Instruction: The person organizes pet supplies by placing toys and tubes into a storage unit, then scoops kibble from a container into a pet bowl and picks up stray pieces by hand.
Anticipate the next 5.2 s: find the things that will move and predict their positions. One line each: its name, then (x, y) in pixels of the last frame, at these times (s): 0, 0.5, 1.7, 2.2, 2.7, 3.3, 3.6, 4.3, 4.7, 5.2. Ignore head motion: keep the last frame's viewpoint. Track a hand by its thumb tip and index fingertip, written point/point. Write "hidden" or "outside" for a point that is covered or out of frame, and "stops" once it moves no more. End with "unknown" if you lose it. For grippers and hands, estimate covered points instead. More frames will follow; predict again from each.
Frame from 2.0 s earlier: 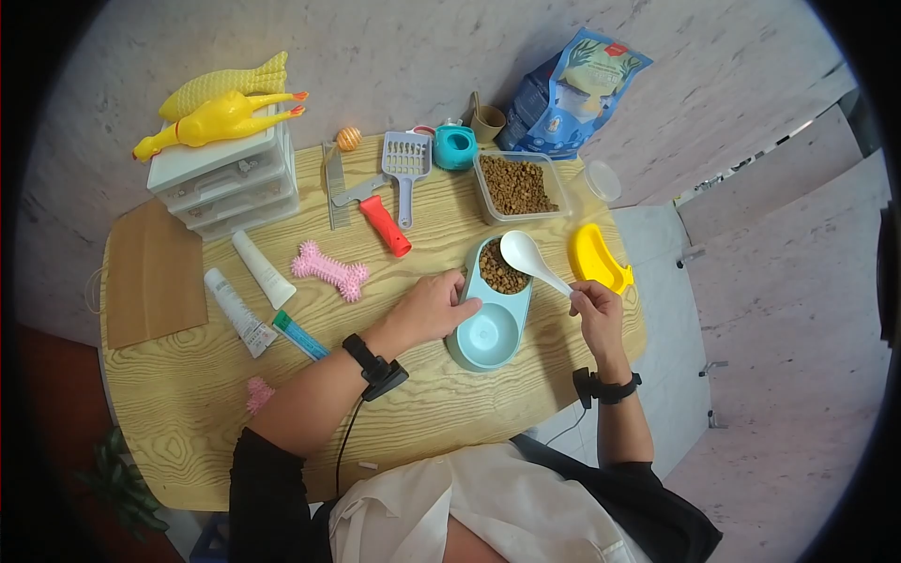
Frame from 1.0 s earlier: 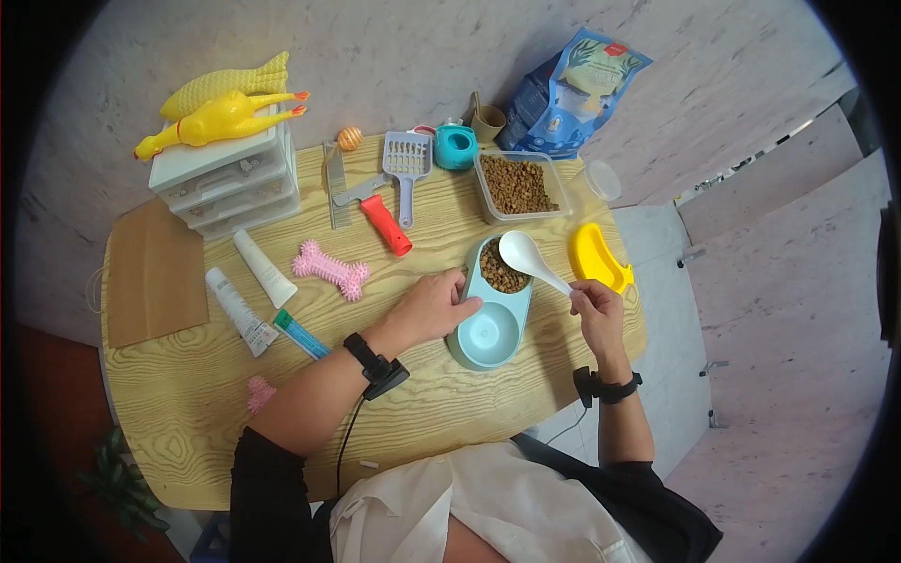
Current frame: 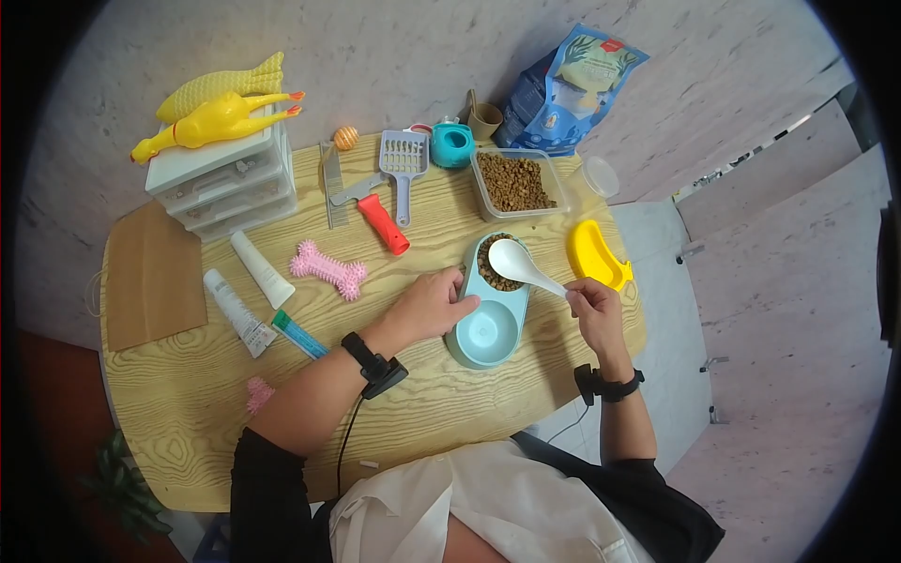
white plastic spoon: (518, 266) (516, 278) (523, 265) (515, 267) (513, 265) (512, 268) (511, 267) (524, 260) (506, 280) (540, 245)
right hand: (569, 293)/(563, 293) (573, 299)/(566, 299) (576, 291)/(569, 291) (565, 293)/(560, 294) (562, 292)/(557, 293) (553, 289)/(546, 297) (559, 283)/(553, 292) (572, 285)/(569, 296) (558, 294)/(560, 302) (583, 262)/(580, 278)

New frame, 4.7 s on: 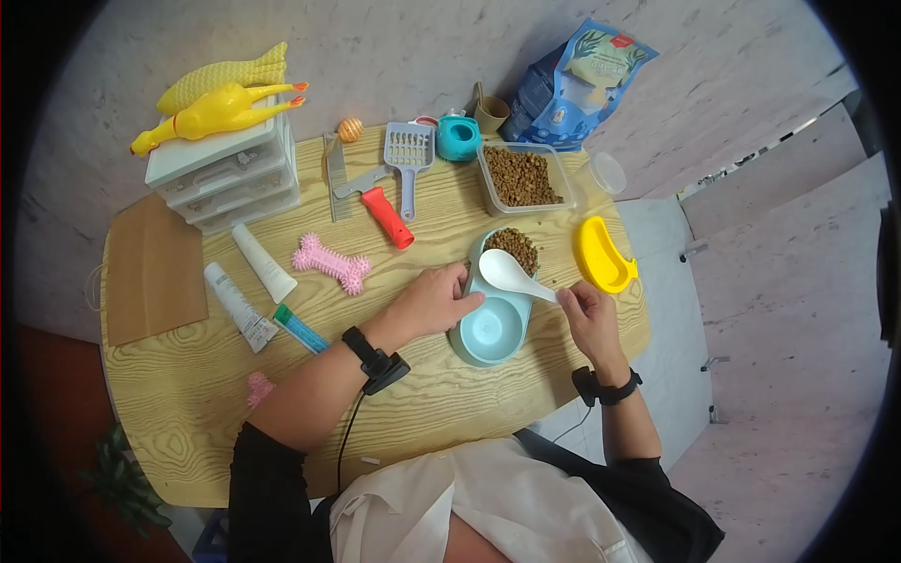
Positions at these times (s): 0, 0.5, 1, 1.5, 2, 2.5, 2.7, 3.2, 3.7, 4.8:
white plastic spoon: (511, 276) (546, 241) (531, 245) (521, 251) (546, 273) (545, 267) (541, 266) (537, 264) (537, 262) (524, 272)
right hand: (564, 292)/(566, 300) (590, 259)/(586, 275) (580, 262)/(581, 277) (575, 267)/(575, 281) (585, 302)/(582, 316) (585, 295)/(582, 308) (581, 292)/(578, 307) (580, 291)/(577, 304) (583, 287)/(578, 299) (572, 295)/(570, 307)

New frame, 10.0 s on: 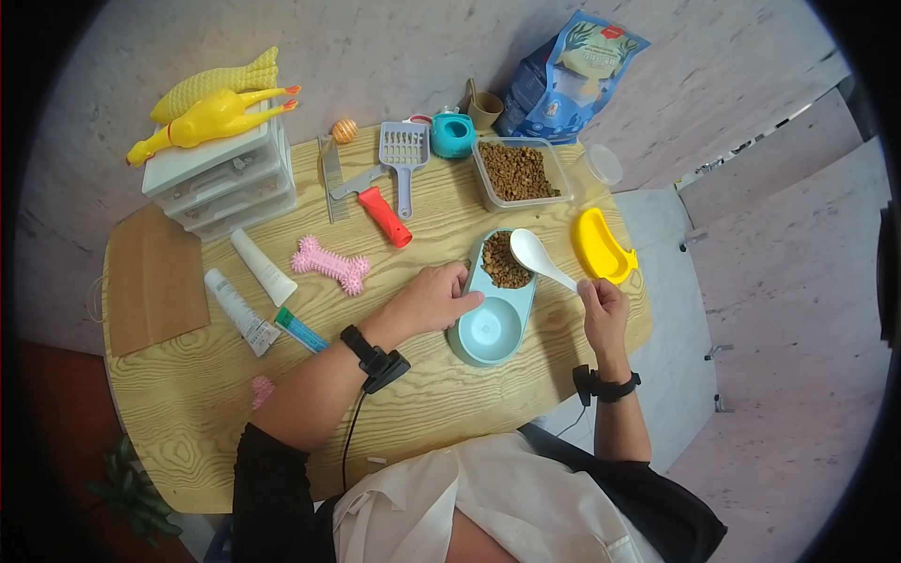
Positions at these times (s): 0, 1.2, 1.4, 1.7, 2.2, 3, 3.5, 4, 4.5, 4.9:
white plastic spoon: (536, 258) (529, 260) (529, 261) (529, 263) (531, 262) (528, 263) (515, 268) (519, 277) (543, 254) (546, 244)
left hand: (481, 297)/(464, 291) (481, 297)/(464, 291) (481, 296)/(464, 291) (482, 297)/(464, 291) (480, 297)/(464, 291) (481, 297)/(463, 291) (480, 297)/(462, 291) (481, 297)/(464, 291) (479, 297)/(463, 290) (485, 276)/(469, 289)
right hand: (583, 281)/(580, 294) (572, 284)/(571, 299) (570, 284)/(570, 302) (571, 286)/(569, 302) (575, 285)/(573, 302) (575, 284)/(575, 298) (565, 287)/(565, 295) (570, 297)/(572, 304) (588, 276)/(586, 289) (589, 271)/(587, 286)

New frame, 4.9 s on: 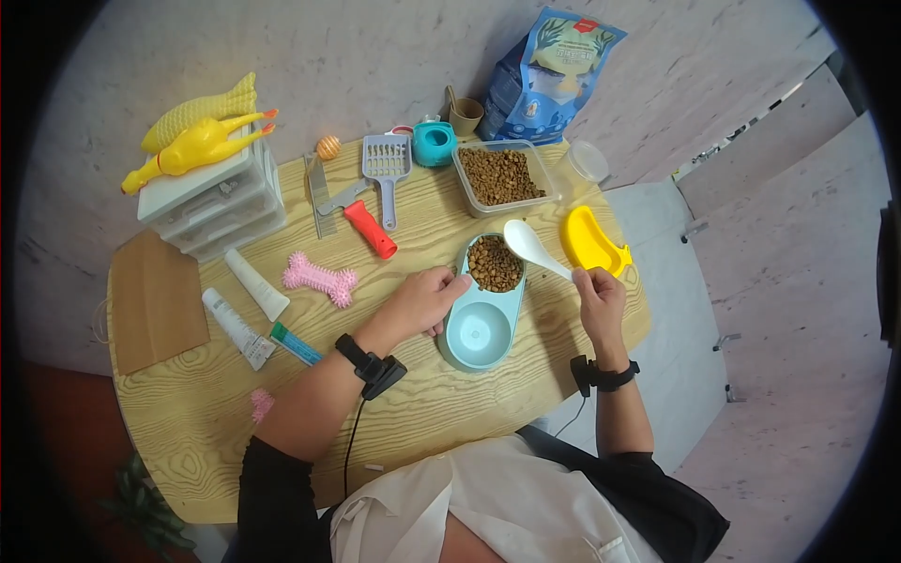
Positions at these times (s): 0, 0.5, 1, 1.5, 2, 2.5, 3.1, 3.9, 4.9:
white plastic spoon: (531, 246) (541, 276) (512, 287) (544, 264) (513, 247) (524, 233) (548, 176) (531, 187) (531, 187)
left hand: (469, 283)/(455, 296) (471, 270)/(458, 297) (463, 274)/(457, 293) (489, 282)/(461, 300) (486, 286)/(461, 300) (478, 289)/(461, 297) (479, 291)/(461, 292) (456, 309)/(444, 301) (448, 300)/(439, 296)
right hand: (577, 270)/(576, 286) (588, 299)/(586, 312) (565, 307)/(567, 313) (591, 293)/(587, 306) (568, 270)/(566, 280) (573, 263)/(571, 275) (584, 225)/(583, 216) (576, 263)/(580, 252) (532, 284)/(535, 270)

